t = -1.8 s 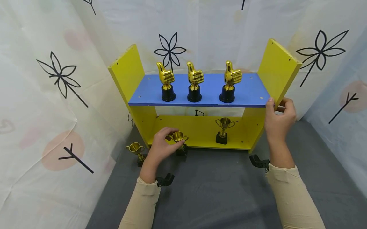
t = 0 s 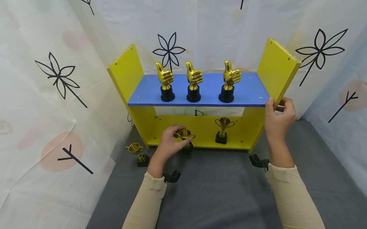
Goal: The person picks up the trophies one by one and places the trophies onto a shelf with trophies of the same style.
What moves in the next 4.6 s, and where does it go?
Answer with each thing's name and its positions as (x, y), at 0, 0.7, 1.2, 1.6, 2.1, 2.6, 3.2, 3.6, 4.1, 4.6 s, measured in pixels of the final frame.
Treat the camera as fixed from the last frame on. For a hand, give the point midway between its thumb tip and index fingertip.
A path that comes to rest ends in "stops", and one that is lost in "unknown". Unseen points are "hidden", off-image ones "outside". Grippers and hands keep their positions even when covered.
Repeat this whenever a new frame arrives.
small gold cup trophy with black base: (186, 141) (188, 139) (190, 136) (191, 135) (193, 134) stops
left hand: (188, 135) (191, 133) (193, 130) (193, 129) (195, 127) (196, 126) (196, 125) (196, 124) (194, 127) (190, 130)

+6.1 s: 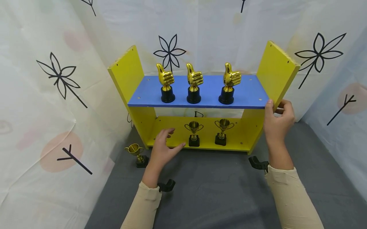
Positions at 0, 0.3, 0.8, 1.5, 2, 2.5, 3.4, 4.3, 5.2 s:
left hand: (179, 137) (177, 138) (175, 138) (168, 138) (161, 140) (154, 141) (144, 144) (137, 148) (135, 149)

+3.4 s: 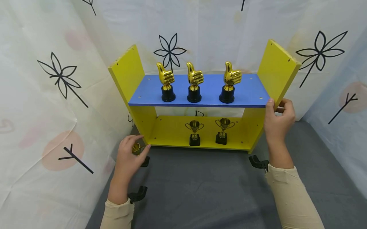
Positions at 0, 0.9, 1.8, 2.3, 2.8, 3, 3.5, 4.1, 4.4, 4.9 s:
left hand: (145, 143) (138, 147) (136, 148) (136, 148) (136, 149) (136, 148) (136, 148) (138, 148) (140, 148) (144, 146)

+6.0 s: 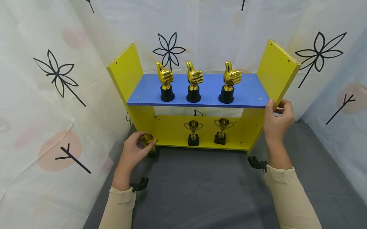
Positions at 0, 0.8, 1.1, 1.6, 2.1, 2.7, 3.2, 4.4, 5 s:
small gold cup trophy with black base: (150, 145) (156, 141) (158, 140) (162, 138) (164, 135) (166, 132) stops
left hand: (151, 139) (157, 135) (159, 134) (163, 131) (165, 128) (168, 126) (168, 125) (167, 123) (163, 124)
right hand: (273, 100) (273, 100) (272, 99) (273, 100) (273, 101) (273, 100) (273, 100) (273, 104) (273, 107)

